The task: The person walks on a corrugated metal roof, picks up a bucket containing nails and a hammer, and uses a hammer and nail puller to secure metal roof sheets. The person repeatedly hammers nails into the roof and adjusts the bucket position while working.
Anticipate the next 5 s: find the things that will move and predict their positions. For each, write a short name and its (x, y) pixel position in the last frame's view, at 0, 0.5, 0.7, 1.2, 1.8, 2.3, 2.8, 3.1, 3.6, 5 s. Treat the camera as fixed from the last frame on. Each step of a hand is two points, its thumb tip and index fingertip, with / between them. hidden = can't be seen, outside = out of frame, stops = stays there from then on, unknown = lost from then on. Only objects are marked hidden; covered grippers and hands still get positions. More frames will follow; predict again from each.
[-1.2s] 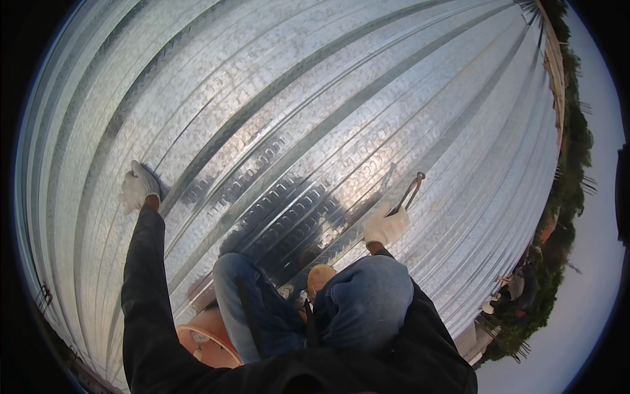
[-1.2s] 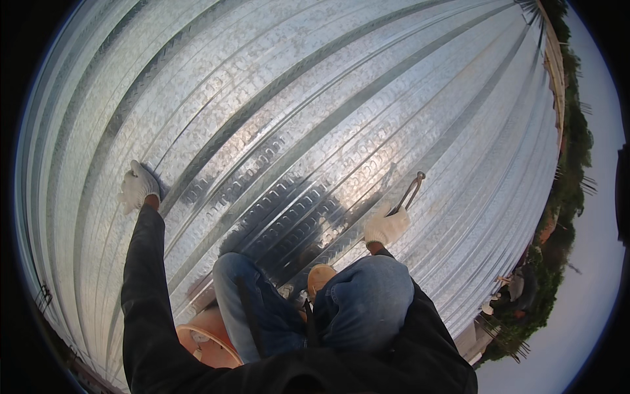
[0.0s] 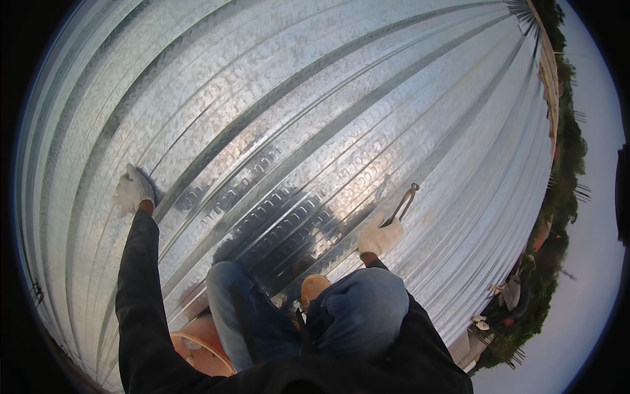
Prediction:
rusty metal pincers (nail puller): (405, 204) (404, 204) (405, 203) (405, 204) (405, 204) (404, 204) (404, 202) (409, 200) (385, 147) (382, 144)
right hand: (383, 213)/(392, 219) (382, 214)/(394, 219) (381, 214)/(394, 218) (382, 215)/(394, 217) (381, 214)/(394, 218) (380, 214)/(393, 216) (385, 212)/(394, 216) (394, 209)/(398, 212) (365, 157)/(372, 163) (361, 155)/(367, 159)

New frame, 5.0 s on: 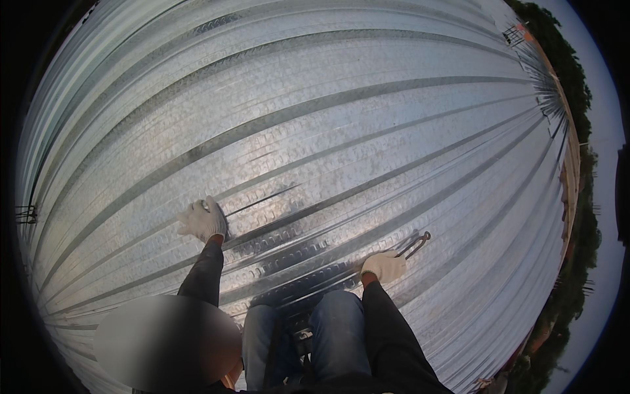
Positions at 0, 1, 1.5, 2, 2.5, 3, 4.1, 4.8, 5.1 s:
rusty metal pincers (nail puller): (414, 246) (415, 247) (413, 248) (423, 192) (418, 205) (399, 222) (383, 225) stops
left hand: (209, 199)/(203, 204) (208, 198)/(200, 203) (206, 198)/(198, 203) (206, 199)/(199, 204) (207, 200)/(199, 204) (206, 200)/(199, 205) (201, 198)/(190, 204) stops
right hand: (396, 252)/(400, 256) (397, 253)/(398, 258) (395, 254)/(397, 259) (409, 201)/(411, 199) (390, 219)/(398, 220) (394, 236)/(405, 232) (382, 239)/(388, 238) stops

